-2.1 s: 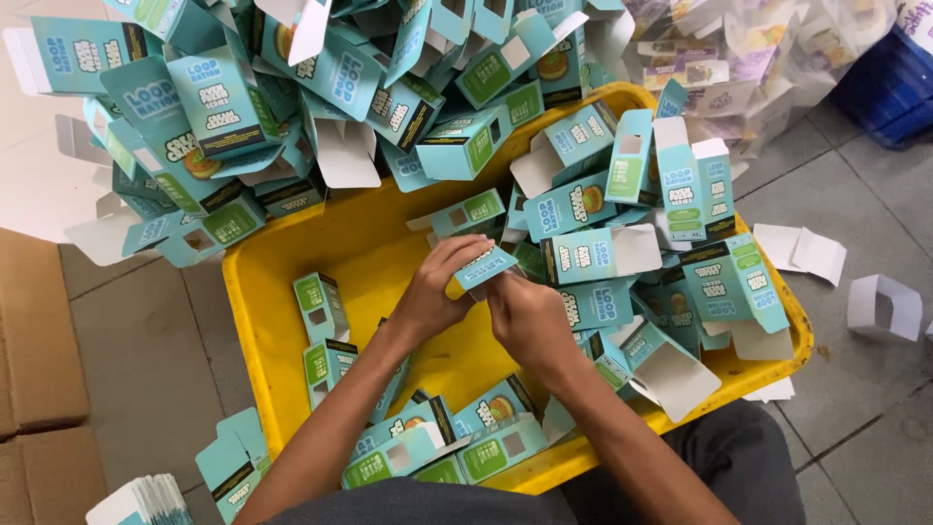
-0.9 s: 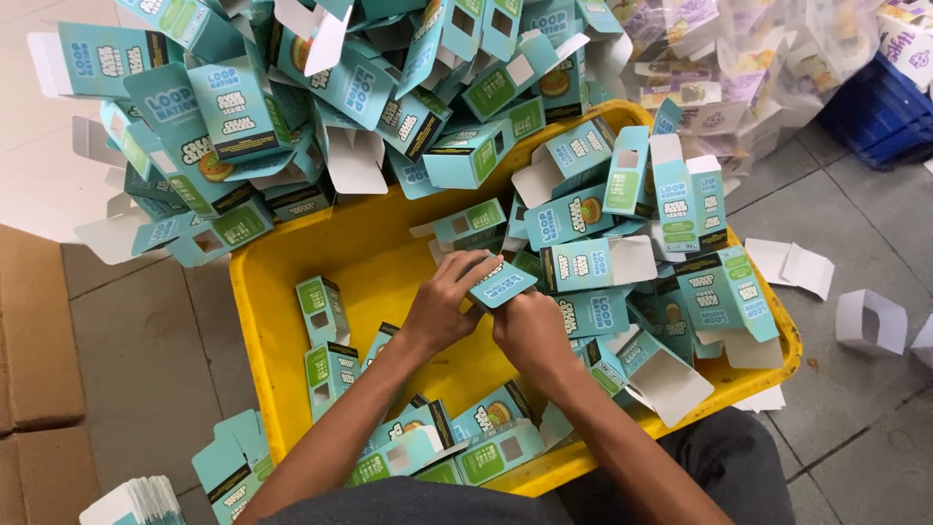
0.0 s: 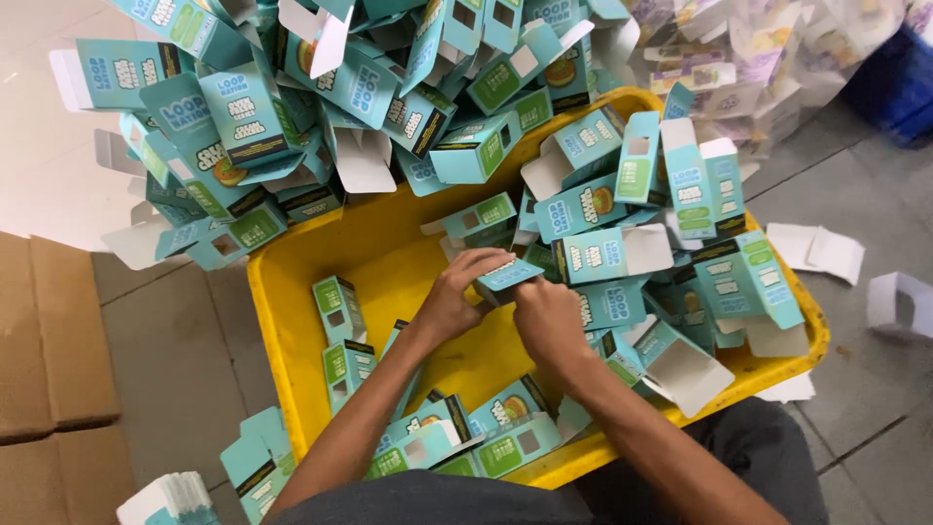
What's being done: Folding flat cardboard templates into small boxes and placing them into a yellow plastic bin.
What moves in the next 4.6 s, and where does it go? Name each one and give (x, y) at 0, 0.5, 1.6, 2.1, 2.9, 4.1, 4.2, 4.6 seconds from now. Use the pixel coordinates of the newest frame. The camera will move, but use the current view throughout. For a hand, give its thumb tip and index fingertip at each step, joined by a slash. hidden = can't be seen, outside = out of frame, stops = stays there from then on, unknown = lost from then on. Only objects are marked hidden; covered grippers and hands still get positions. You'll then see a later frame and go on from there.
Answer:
teal cracker box: (506, 280) (508, 279) (522, 275) (556, 180) outside stops
teal cracker box: (478, 217) (478, 217) (478, 217) (478, 217) (478, 217) (478, 217) (478, 217) (497, 233)
left hand: (500, 298)/(516, 256) (503, 294)/(516, 251) (517, 295)/(511, 249) (461, 242)/(415, 196) (444, 245)/(441, 230) (459, 279)/(457, 231) (468, 274)/(470, 226) (483, 264)/(469, 238)
right hand: (521, 294)/(523, 294) (509, 293)/(504, 316) (480, 312)/(493, 320) (536, 214)/(552, 214) (445, 144)/(440, 118) (774, 385)/(822, 375) (772, 385)/(819, 379) (818, 379)/(830, 374)

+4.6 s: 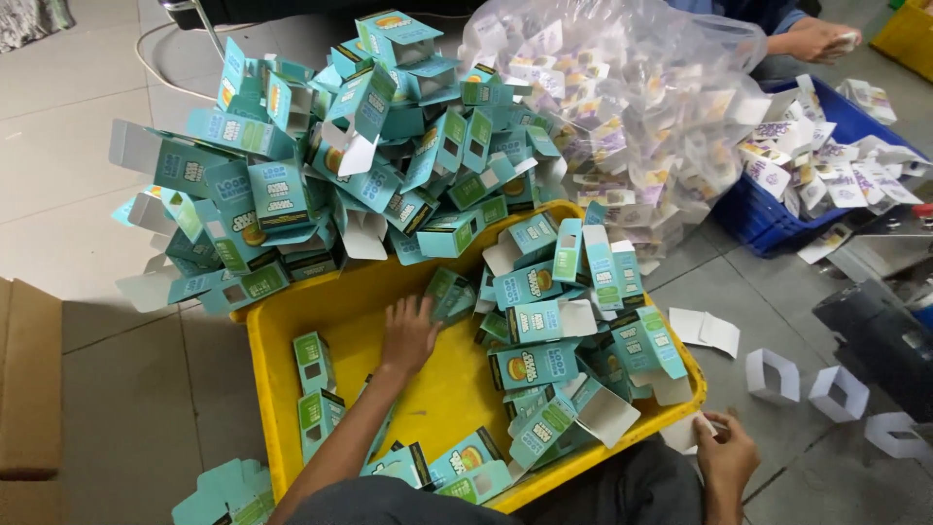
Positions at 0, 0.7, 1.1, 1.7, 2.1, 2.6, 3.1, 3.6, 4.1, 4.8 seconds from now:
teal cracker box: (450, 296) (456, 301) (441, 300) (435, 338) (438, 348) (441, 353) (440, 354) (439, 356) (438, 357) (447, 335)
white cardboard insert: (684, 433) (726, 412) (497, 330) (487, 323) (477, 328) (474, 334) (478, 332) (476, 330) (489, 315) (483, 327)
left hand: (437, 322)/(427, 299) (427, 311)/(441, 315) (424, 315)/(426, 311) (430, 365)/(421, 341) (450, 331)/(457, 327) (464, 347)/(463, 344) (462, 338)/(467, 341) (460, 339)/(466, 337) (444, 348)/(446, 321) (436, 352)/(452, 318)
right hand: (699, 424)/(708, 420) (732, 427)/(740, 383) (491, 371)/(500, 289) (474, 359)/(489, 301) (463, 362)/(484, 294) (460, 357)/(479, 307) (468, 343)/(482, 306) (471, 336)/(480, 323) (487, 326)/(493, 305) (480, 334)/(482, 313)

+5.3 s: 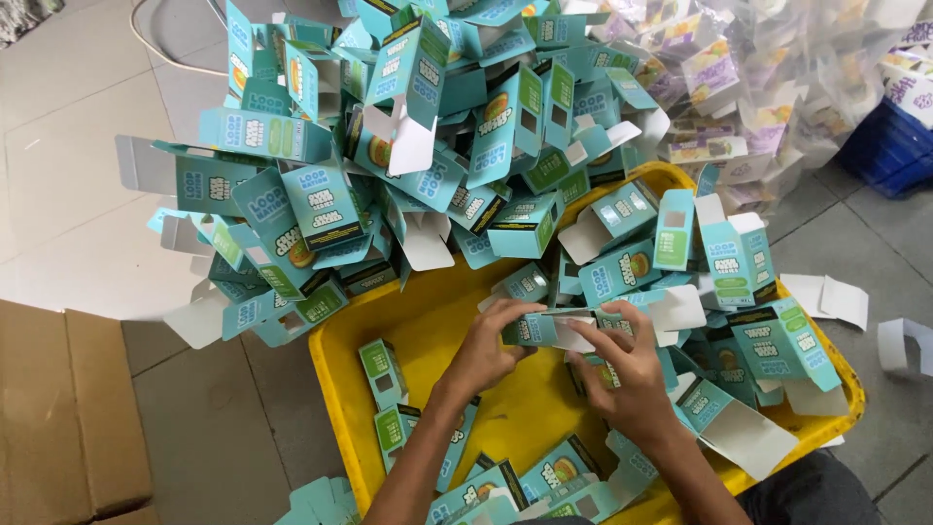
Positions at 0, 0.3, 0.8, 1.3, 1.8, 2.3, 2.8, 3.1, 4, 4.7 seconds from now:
teal cracker box: (542, 330) (547, 326) (571, 332) (592, 332) (594, 336) (597, 310) (605, 23) hidden hidden hidden
left hand: (527, 352)/(543, 309) (527, 347)/(540, 306) (534, 353)/(553, 315) (541, 362)/(567, 324) (533, 357)/(567, 323) (548, 341)/(534, 291) (523, 335)/(514, 295) (516, 332)/(512, 304) (567, 389)/(570, 334) (580, 400)/(578, 365)
right hand: (576, 358)/(570, 322) (582, 352)/(582, 316) (585, 349)/(584, 338) (599, 356)/(600, 343) (603, 354)/(595, 332) (592, 344)/(601, 318) (595, 42)/(611, 39) (601, 75)/(605, 51) (852, 418)/(868, 410) (832, 433)/(850, 421)

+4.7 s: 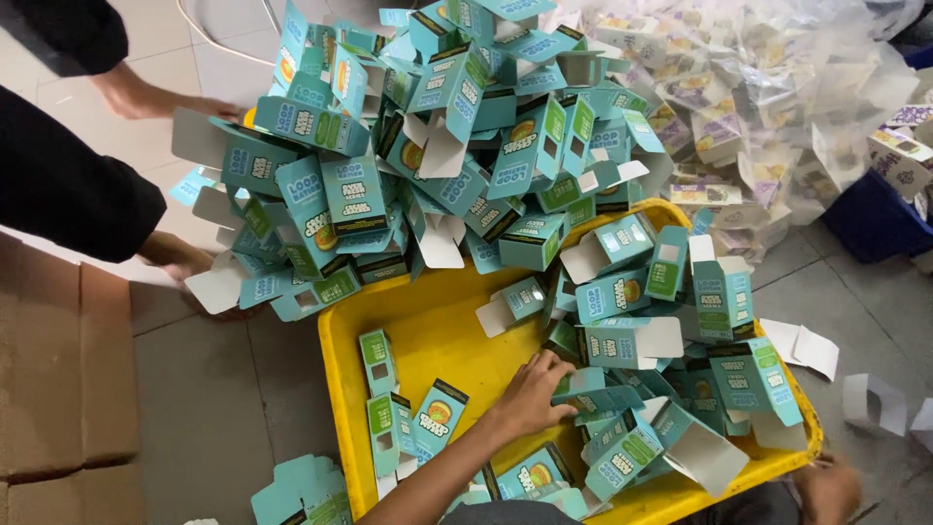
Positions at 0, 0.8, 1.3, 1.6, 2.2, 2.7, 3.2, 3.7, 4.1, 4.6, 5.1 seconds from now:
teal cracker box: (595, 391) (580, 377) (563, 372) (563, 375) (565, 378) (563, 377) (558, 390) (579, 399) (560, 371) (531, 340) (541, 352)
white cardboard insert: hidden hidden (826, 438) (824, 438) (845, 437) (842, 439) (865, 442) hidden hidden hidden hidden
left hand: (571, 410)/(572, 377) (544, 392)/(550, 363) (533, 385)/(538, 358) (532, 387)/(538, 356) (531, 390)/(538, 359) (530, 391)/(538, 357) (545, 391)/(551, 370) (559, 406)/(589, 371) (553, 383)/(567, 367) (525, 349)/(542, 339) (533, 358)/(550, 349)
right hand: (800, 474)/(817, 464) (811, 456)/(824, 456) (834, 447)/(816, 447) (817, 456)/(808, 438) (831, 451)/(832, 443) (809, 463)/(825, 444) (889, 438)/(881, 434) (617, 390)/(623, 364) (598, 358)/(604, 339) (571, 368)/(558, 328) (561, 380)/(565, 332)

